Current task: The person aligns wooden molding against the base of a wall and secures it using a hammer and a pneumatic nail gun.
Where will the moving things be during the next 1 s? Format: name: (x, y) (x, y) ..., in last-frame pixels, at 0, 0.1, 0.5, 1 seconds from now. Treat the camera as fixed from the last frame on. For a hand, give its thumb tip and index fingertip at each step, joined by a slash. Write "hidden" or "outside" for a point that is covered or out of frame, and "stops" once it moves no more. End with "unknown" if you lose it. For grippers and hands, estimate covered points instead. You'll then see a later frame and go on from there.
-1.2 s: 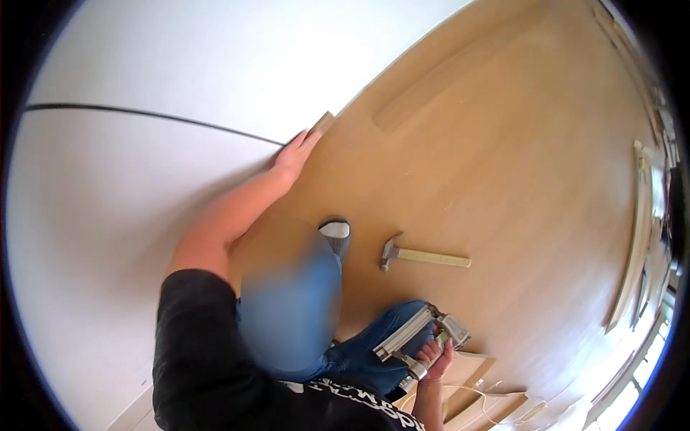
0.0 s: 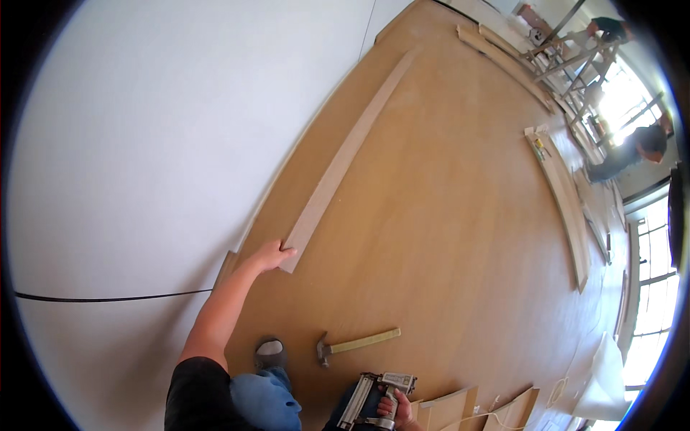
long wooden molding strip: (345, 156) (346, 157) (326, 165) (328, 155)
left hand: (296, 252)/(288, 248) (297, 250)/(294, 252) (271, 250)/(259, 244) (329, 356)/(333, 341)

